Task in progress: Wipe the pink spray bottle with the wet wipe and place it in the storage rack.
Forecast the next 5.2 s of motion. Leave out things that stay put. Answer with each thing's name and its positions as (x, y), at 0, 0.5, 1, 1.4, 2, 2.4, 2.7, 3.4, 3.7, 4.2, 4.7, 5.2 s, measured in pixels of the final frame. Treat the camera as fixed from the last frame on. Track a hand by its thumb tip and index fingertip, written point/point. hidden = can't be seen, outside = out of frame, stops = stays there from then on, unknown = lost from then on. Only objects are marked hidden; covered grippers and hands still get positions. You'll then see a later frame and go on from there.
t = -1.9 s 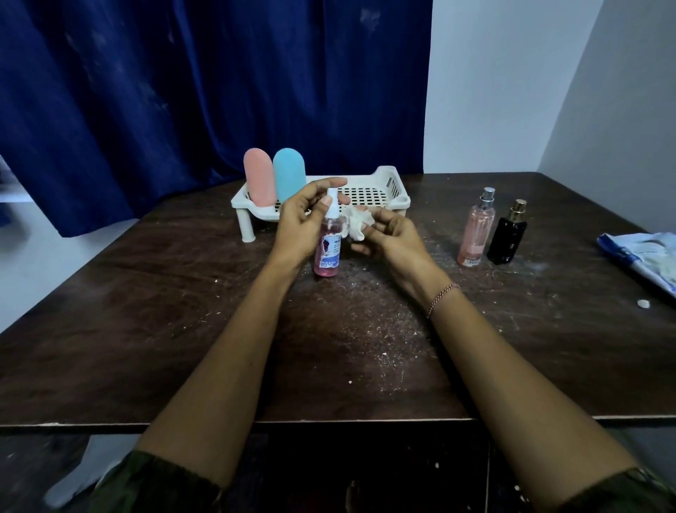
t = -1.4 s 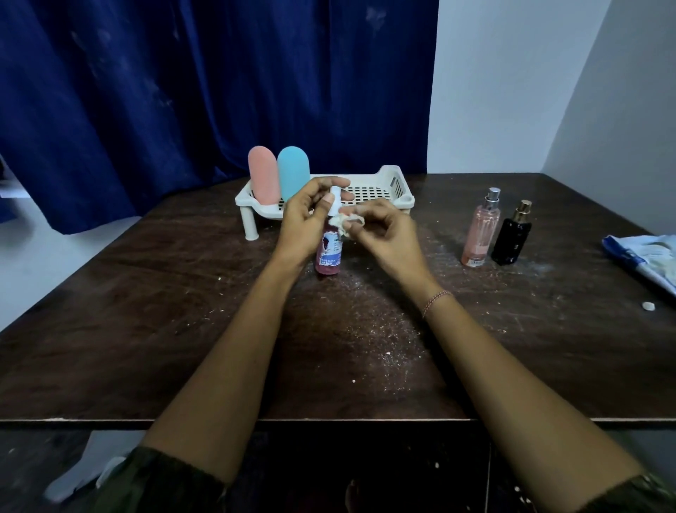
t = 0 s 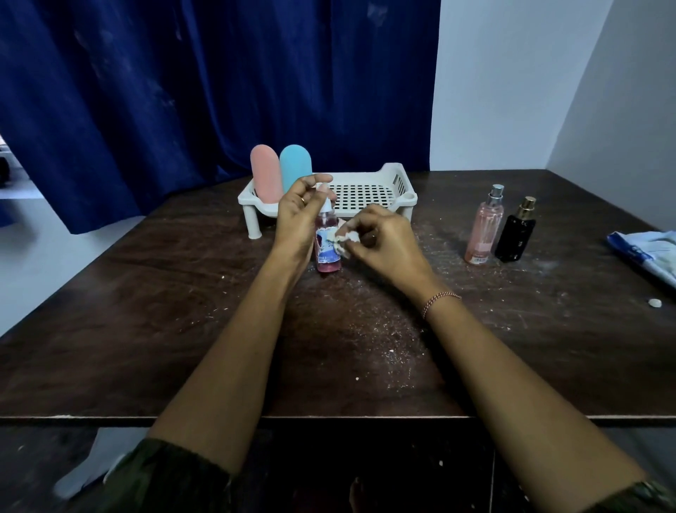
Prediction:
pink spray bottle with white nozzle: (327, 234) (327, 237) (325, 238) (323, 237) (321, 236) (315, 234) (324, 235) (300, 220) (295, 217) (300, 218) (300, 210) (329, 231)
crumpled white wet wipe: (344, 241) (345, 235) (345, 227) (341, 229) (336, 242) (328, 270) (335, 240) (326, 243) (330, 230) (330, 232) (308, 244) (339, 226)
left hand: (326, 189)/(331, 182) (332, 194)/(335, 177) (334, 194)/(337, 179) (329, 192)/(332, 179) (326, 191)/(331, 180) (312, 191)/(319, 181) (323, 192)/(330, 183) (282, 185)/(291, 185) (277, 186)/(292, 183) (282, 186)/(306, 187) (293, 176)/(297, 184) (339, 189)/(336, 190)
right hand: (345, 245)/(342, 232) (347, 238)/(342, 225) (355, 232)/(340, 216) (346, 236)/(337, 215) (339, 248)/(334, 234) (335, 268)/(326, 256) (338, 241)/(337, 226) (323, 247)/(330, 232) (324, 244)/(329, 226) (324, 239)/(330, 227) (310, 237)/(309, 227) (341, 209)/(339, 198)

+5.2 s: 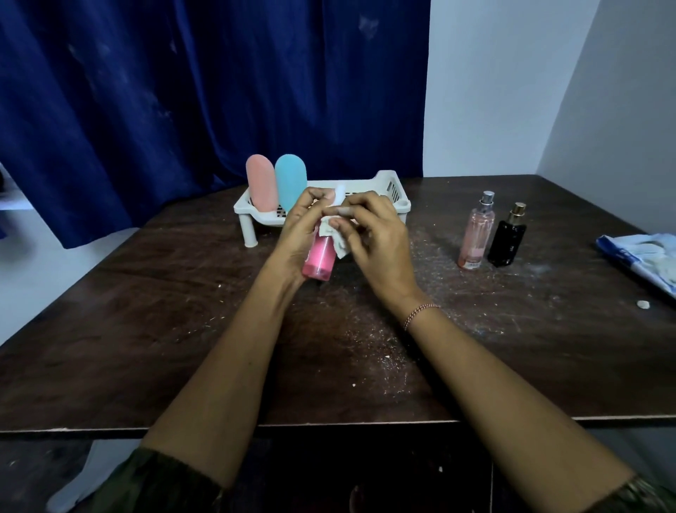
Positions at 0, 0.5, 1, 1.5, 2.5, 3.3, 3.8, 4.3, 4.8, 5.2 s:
pink spray bottle with white nozzle: (324, 239) (298, 221) (315, 240) (302, 224) (336, 232) (307, 213) (302, 210) (309, 212) (317, 217) (323, 215)
crumpled white wet wipe: (334, 234) (292, 233) (338, 231) (318, 253) (348, 220) (310, 266) (323, 278) (331, 304) stops
left hand: (333, 198)/(331, 199) (288, 184)/(297, 190) (327, 197)/(331, 200) (303, 182)/(308, 189) (328, 193)/(347, 217) (288, 182)/(323, 196) (274, 175)/(312, 186) (302, 171)/(316, 187) (338, 185)/(319, 191) (323, 172)/(319, 179)
right hand: (335, 217)/(334, 206) (320, 249)/(293, 221) (339, 221)/(340, 212) (312, 250)/(313, 237) (345, 212)/(352, 202) (304, 276)/(303, 260) (314, 282)/(317, 269) (317, 277)/(323, 269) (308, 264)/(338, 251) (320, 251)/(342, 230)

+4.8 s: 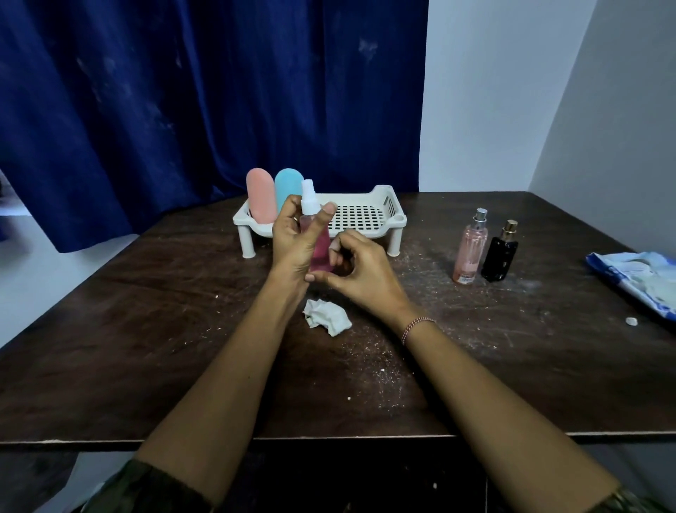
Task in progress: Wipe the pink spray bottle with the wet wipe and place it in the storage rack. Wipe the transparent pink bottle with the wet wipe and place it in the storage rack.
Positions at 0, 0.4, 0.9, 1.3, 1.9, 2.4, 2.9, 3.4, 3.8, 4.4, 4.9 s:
pink spray bottle with white nozzle: (316, 231) (321, 229) (350, 211) (346, 206) (323, 198) stops
transparent pink bottle with silver cap: (470, 249) (470, 249) (470, 249) (470, 249) (470, 249) (470, 249) (470, 249) (470, 249) (470, 249) (474, 238) (477, 229)
left hand: (337, 201)/(318, 206) (322, 188)/(318, 194) (340, 217)/(339, 209) (336, 219)/(330, 204) (328, 215)/(319, 200) (323, 214)/(311, 195) (321, 210)/(313, 196) (323, 214)/(315, 197) (323, 220)/(315, 199) (414, 211)/(416, 191) (475, 215)/(477, 198)
right hand: (306, 277)/(335, 264) (317, 264)/(340, 244) (347, 237)/(362, 212) (352, 222)/(358, 198) (329, 200)/(330, 186) (334, 212)/(334, 194) (340, 216)/(334, 195) (349, 211)/(345, 185) (342, 199)/(338, 197) (481, 202)/(478, 194) (483, 219)/(492, 196)

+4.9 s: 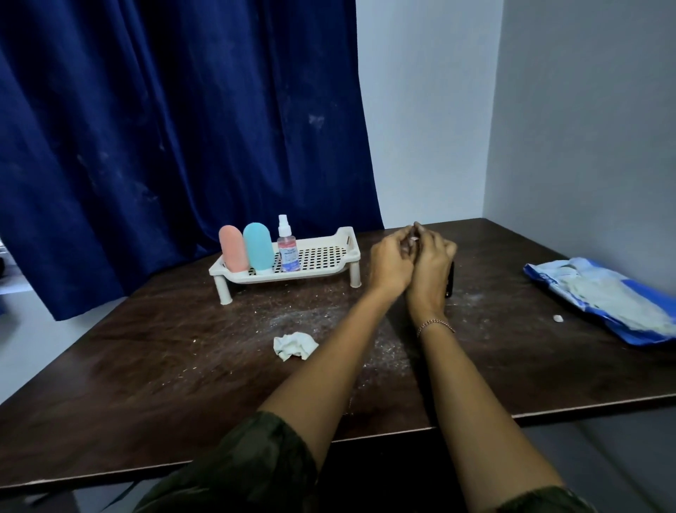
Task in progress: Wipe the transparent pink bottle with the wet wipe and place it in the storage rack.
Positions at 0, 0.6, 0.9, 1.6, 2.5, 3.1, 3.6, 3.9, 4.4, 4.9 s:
crumpled white wet wipe: (295, 346) (295, 346) (295, 346) (295, 346) (332, 270) (310, 281) (315, 274) (305, 284) (314, 282) (309, 295)
transparent pink bottle with silver cap: (413, 254) (393, 268) (362, 270) (301, 282) (310, 291) (312, 293) (312, 292) (313, 294) (312, 292) (308, 291)
left hand: (409, 242)/(411, 228) (393, 254)/(394, 237) (359, 259)/(358, 246) (295, 260)/(291, 257) (306, 263)/(306, 254) (309, 260)/(307, 259) (312, 261)/(309, 258) (310, 262)/(308, 258) (308, 262)/(301, 263) (307, 262)/(296, 263)
right hand: (416, 245)/(422, 225) (404, 242)/(410, 219) (365, 250)/(375, 226) (297, 329)/(282, 323) (333, 276)/(330, 256) (322, 285)/(311, 266) (326, 279)/(320, 265) (318, 287)/(310, 271) (319, 287)/(319, 275) (317, 296)/(310, 281)

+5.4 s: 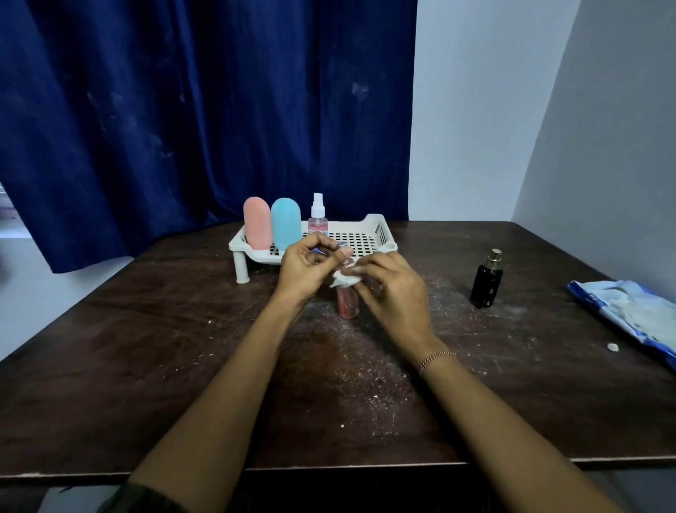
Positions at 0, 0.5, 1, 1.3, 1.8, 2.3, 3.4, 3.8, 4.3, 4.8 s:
crumpled white wet wipe: (345, 278) (341, 286) (338, 292) (340, 290) (336, 299) (335, 315) (347, 294) stops
transparent pink bottle with silver cap: (346, 286) (341, 281) stops
left hand: (348, 252)/(339, 251) (344, 249)/(343, 246) (336, 246)/(340, 243) (336, 246)/(345, 244) (335, 247)/(346, 242) (335, 246)/(337, 241) (331, 245)/(324, 243) (332, 244)/(322, 243) (339, 245)/(329, 247) (340, 245)/(331, 249)
right hand: (352, 285)/(349, 271) (349, 291)/(345, 274) (352, 295)/(342, 277) (352, 293)/(342, 278) (348, 298)/(338, 283) (344, 311)/(336, 298) (344, 304)/(341, 290) (347, 307)/(347, 287) (351, 302)/(348, 287) (351, 305)/(352, 292)

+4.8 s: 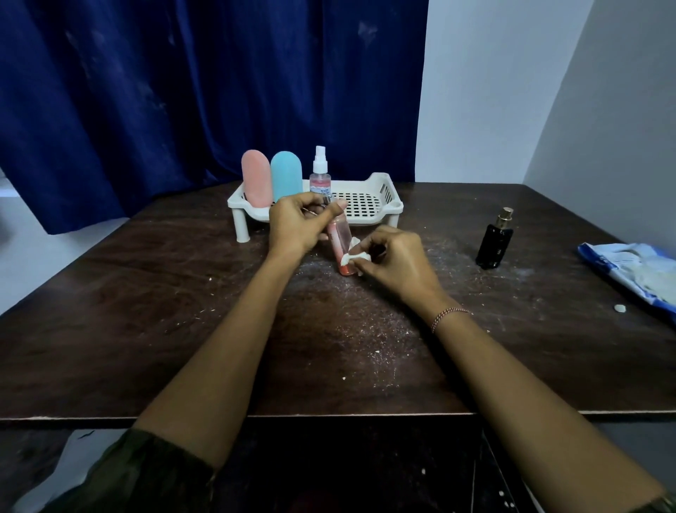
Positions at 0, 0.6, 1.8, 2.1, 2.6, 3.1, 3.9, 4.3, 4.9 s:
crumpled white wet wipe: (355, 254) (353, 262) (355, 242) (348, 263) (343, 238) (352, 225) (360, 231) (359, 227) (344, 249)
left hand: (343, 202)/(333, 206) (341, 201)/(331, 204) (350, 206)/(354, 197) (334, 203)/(345, 196) (343, 208)/(364, 200) (350, 199)/(365, 204) (344, 199)/(362, 204) (346, 198)/(364, 204) (338, 194)/(355, 200)
right hand: (354, 264)/(355, 251) (351, 271)/(352, 259) (353, 246)/(356, 233) (350, 271)/(346, 250) (353, 246)/(352, 230) (354, 233)/(355, 218) (361, 232)/(360, 219) (363, 230)/(362, 216) (345, 251)/(347, 240)

